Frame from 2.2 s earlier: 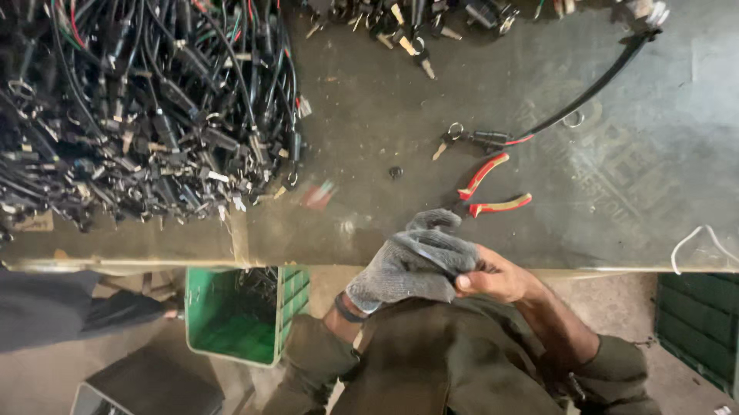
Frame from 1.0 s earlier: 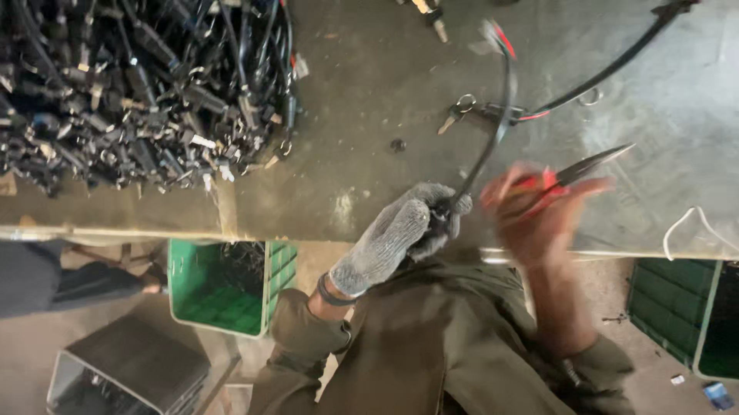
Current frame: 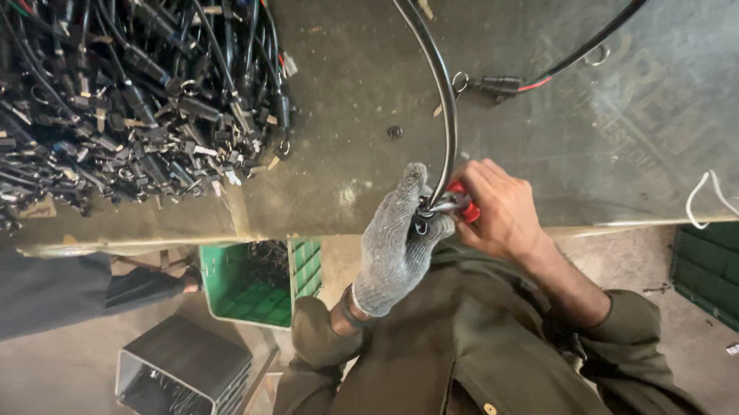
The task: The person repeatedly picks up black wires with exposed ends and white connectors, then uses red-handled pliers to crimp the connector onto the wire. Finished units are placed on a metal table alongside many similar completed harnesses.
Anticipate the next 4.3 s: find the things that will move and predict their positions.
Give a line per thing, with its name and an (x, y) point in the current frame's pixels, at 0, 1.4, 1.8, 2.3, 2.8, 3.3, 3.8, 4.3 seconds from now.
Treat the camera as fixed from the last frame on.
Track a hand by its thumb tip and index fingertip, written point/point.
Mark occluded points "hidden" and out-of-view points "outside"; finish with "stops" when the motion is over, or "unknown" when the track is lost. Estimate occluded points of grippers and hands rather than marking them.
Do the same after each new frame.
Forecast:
red and yellow pliers: (460, 203) (447, 169) (470, 162) stops
black key-switch wire harness: (448, 115) (448, 103) (275, 61) (330, 66) stops
black key-switch wire harness: (583, 51) (583, 51) (513, 71) (480, 112) (363, 251) (439, 193) (555, 243) (365, 171)
left hand: (448, 222)/(416, 168) (408, 183)/(374, 133) (278, 113)/(236, 77) (435, 186)/(442, 172) (449, 197)/(466, 195) (424, 194)/(443, 179) (517, 255)/(514, 238) (441, 185)/(436, 159)
right hand: (451, 212)/(459, 188) (429, 183)/(455, 159) (490, 95)/(497, 63) (483, 149)/(477, 140) (427, 258)/(412, 252) (463, 205)/(465, 182) outside/(680, 216) (449, 198)/(445, 167)

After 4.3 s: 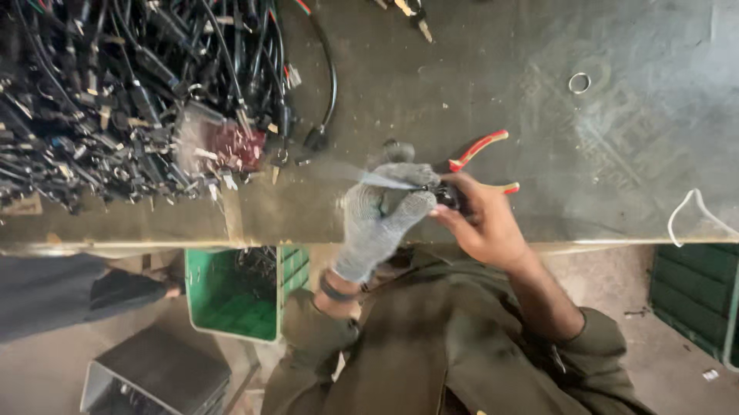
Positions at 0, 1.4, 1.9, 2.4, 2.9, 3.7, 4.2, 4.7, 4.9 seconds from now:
red and yellow pliers: (466, 161) (466, 161) (466, 161) (459, 177) (472, 206) (465, 212) (462, 219) (471, 224) (451, 199)
black key-switch wire harness: (364, 176) (373, 151) (386, 133) (403, 107) (493, 140) (473, 122) (501, 117) (519, 176) (479, 130)
left hand: (435, 196)/(430, 171) (447, 231)/(455, 194) (436, 219)/(442, 212) (402, 185)/(413, 172) (420, 212)/(435, 177) (442, 231)/(420, 177) (434, 221)/(424, 174) (450, 260)/(455, 200) (433, 213)/(417, 159)
right hand: (441, 211)/(438, 182) (449, 215)/(440, 216) (440, 224)/(427, 204) (447, 202)/(464, 153) (462, 214)/(461, 193) (454, 216)/(470, 203) (445, 227)/(463, 208) (444, 232)/(452, 209) (447, 209)/(456, 194)

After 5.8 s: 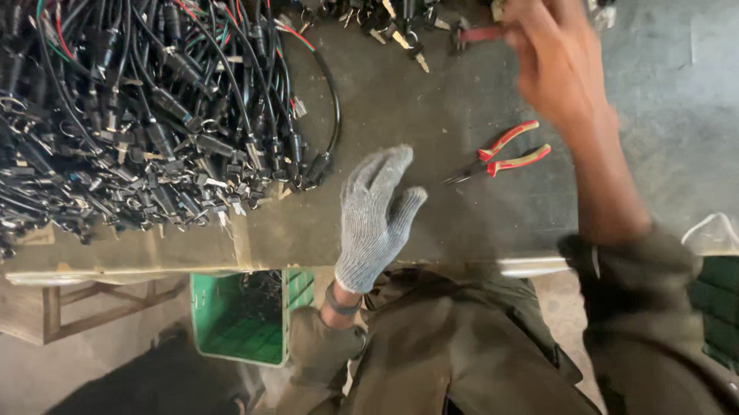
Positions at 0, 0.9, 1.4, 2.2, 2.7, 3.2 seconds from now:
black key-switch wire harness: hidden (377, 308) (468, 222) (464, 221) (552, 271) (442, 184)
left hand: (427, 195)/(405, 150) (448, 243)/(462, 237) (421, 207)/(431, 199) (441, 221)/(457, 204) (522, 303)/(526, 274) (436, 236)/(454, 221)

